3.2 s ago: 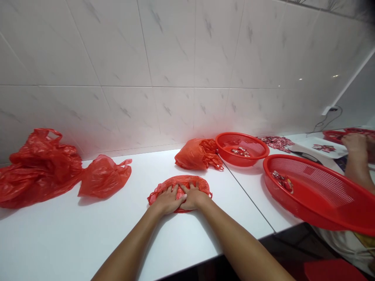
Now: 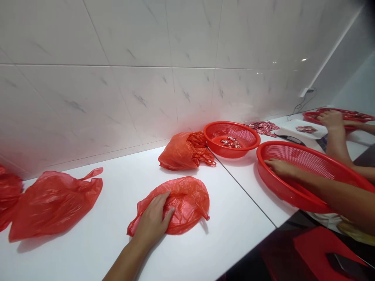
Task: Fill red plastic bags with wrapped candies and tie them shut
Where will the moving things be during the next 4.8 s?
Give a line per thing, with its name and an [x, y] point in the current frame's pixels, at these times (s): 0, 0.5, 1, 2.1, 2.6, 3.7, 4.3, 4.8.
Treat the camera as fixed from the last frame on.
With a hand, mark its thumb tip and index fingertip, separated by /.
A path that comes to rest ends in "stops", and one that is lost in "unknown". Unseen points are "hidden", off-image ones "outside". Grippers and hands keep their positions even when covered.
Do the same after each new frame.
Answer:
red plastic bag: [176, 205] [175, 204] [174, 203] [170, 214] [162, 214] [166, 213] [167, 211] [166, 210]
handful of wrapped candies: hidden hidden [282, 163] [183, 196] [179, 201] [162, 203] [179, 191] [175, 200]
left hand: [171, 207]/[170, 194] [171, 206]/[169, 193] [171, 205]/[169, 192] [172, 213]/[168, 192] [170, 208]/[170, 197] [157, 205]/[163, 199] [166, 206]/[166, 195] [169, 206]/[172, 201]

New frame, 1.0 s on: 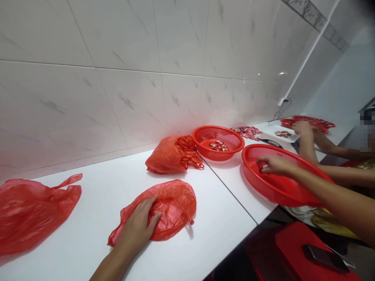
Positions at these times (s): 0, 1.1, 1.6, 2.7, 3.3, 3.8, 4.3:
red plastic bag: [161, 209] [156, 221] [147, 221] [152, 220] [153, 218] [152, 216] [153, 212]
handful of wrapped candies: [262, 165] [170, 201] [166, 206] [149, 210] [167, 196] [162, 206] [164, 204]
left hand: [158, 212]/[156, 198] [158, 220]/[155, 197] [155, 215]/[156, 203] [142, 213]/[150, 205] [152, 213]/[152, 201] [155, 212]/[158, 207] [149, 212]/[154, 212]
right hand: [260, 158]/[262, 157] [169, 210]/[162, 207] [164, 212]/[153, 204] unknown

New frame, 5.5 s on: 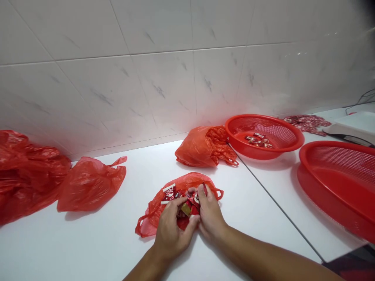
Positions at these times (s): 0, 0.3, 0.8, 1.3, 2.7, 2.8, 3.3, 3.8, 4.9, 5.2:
red plastic bag: [180, 201] [180, 201] [180, 201] [183, 204] [190, 192] [187, 190] [180, 193] [180, 190] [174, 190] [172, 189]
handful of wrapped candies: [185, 203] [184, 201] [187, 200] [185, 201] [184, 195] [184, 195] [184, 195] [185, 194] [180, 193] [173, 191]
left hand: [194, 216]/[187, 200] [173, 202]/[170, 194] [180, 200]/[181, 201] [177, 196]/[179, 184] [186, 203]/[177, 178] [181, 200]/[168, 175] [160, 188]/[152, 180] [147, 198]/[150, 188] [133, 193]/[137, 177] [118, 162]/[131, 162]

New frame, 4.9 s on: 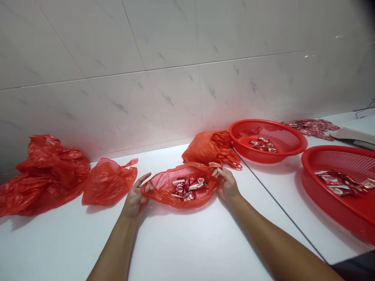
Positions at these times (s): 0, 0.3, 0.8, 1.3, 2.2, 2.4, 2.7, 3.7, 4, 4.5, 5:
red plastic bag: [182, 187] [181, 185] [198, 183] [205, 195] [212, 187] [214, 196] [196, 196] [197, 187] [198, 187] [197, 192] [198, 193]
handful of wrapped candies: [189, 187] [184, 181] hidden hidden hidden hidden hidden hidden hidden hidden hidden
left hand: [147, 188]/[149, 175] [137, 161]/[147, 162] [168, 148]/[166, 146] [185, 161]/[188, 157] [204, 180]/[198, 150] [211, 179]/[206, 147] [203, 166]/[201, 148] [186, 161]/[188, 167] [183, 160]/[185, 163] [187, 168]/[189, 175] [188, 167]/[187, 180]
right hand: [218, 169]/[214, 177] [214, 149]/[209, 153] [206, 145]/[201, 138] [179, 176]/[190, 186] [197, 149]/[199, 169] [198, 163]/[203, 176] [204, 165]/[197, 162] [200, 164]/[198, 164] [205, 160]/[205, 161] [211, 182]/[212, 185] [203, 172]/[214, 179]

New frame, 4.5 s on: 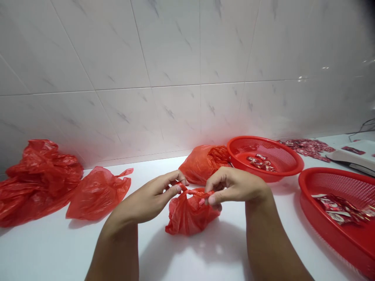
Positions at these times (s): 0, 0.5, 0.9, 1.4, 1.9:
red plastic bag: [192, 212] [193, 213] [192, 209] [191, 206] [188, 228]
left hand: [183, 185]/[185, 192] [184, 184]/[183, 197] [170, 181]/[165, 195] [167, 177]/[163, 191] [182, 182]/[191, 170]
right hand: [207, 203]/[208, 205] [200, 190]/[211, 198] [206, 184]/[217, 193] [213, 183]/[224, 185] [195, 188]/[190, 175]

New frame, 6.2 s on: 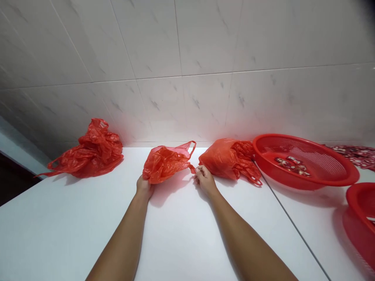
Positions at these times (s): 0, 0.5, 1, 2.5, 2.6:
red plastic bag: [163, 166] [176, 182] [213, 170] [185, 172] [184, 171]
small red plastic bag: [177, 155] [167, 159] [153, 164] stops
left hand: [155, 168]/[153, 169] [168, 179]/[167, 176] [135, 174]/[124, 172] [188, 185]/[195, 184] [185, 182]/[192, 181]
right hand: [197, 169]/[196, 172] [186, 180]/[184, 170] [215, 161]/[204, 165] [203, 167]/[207, 172] [202, 167]/[206, 172]

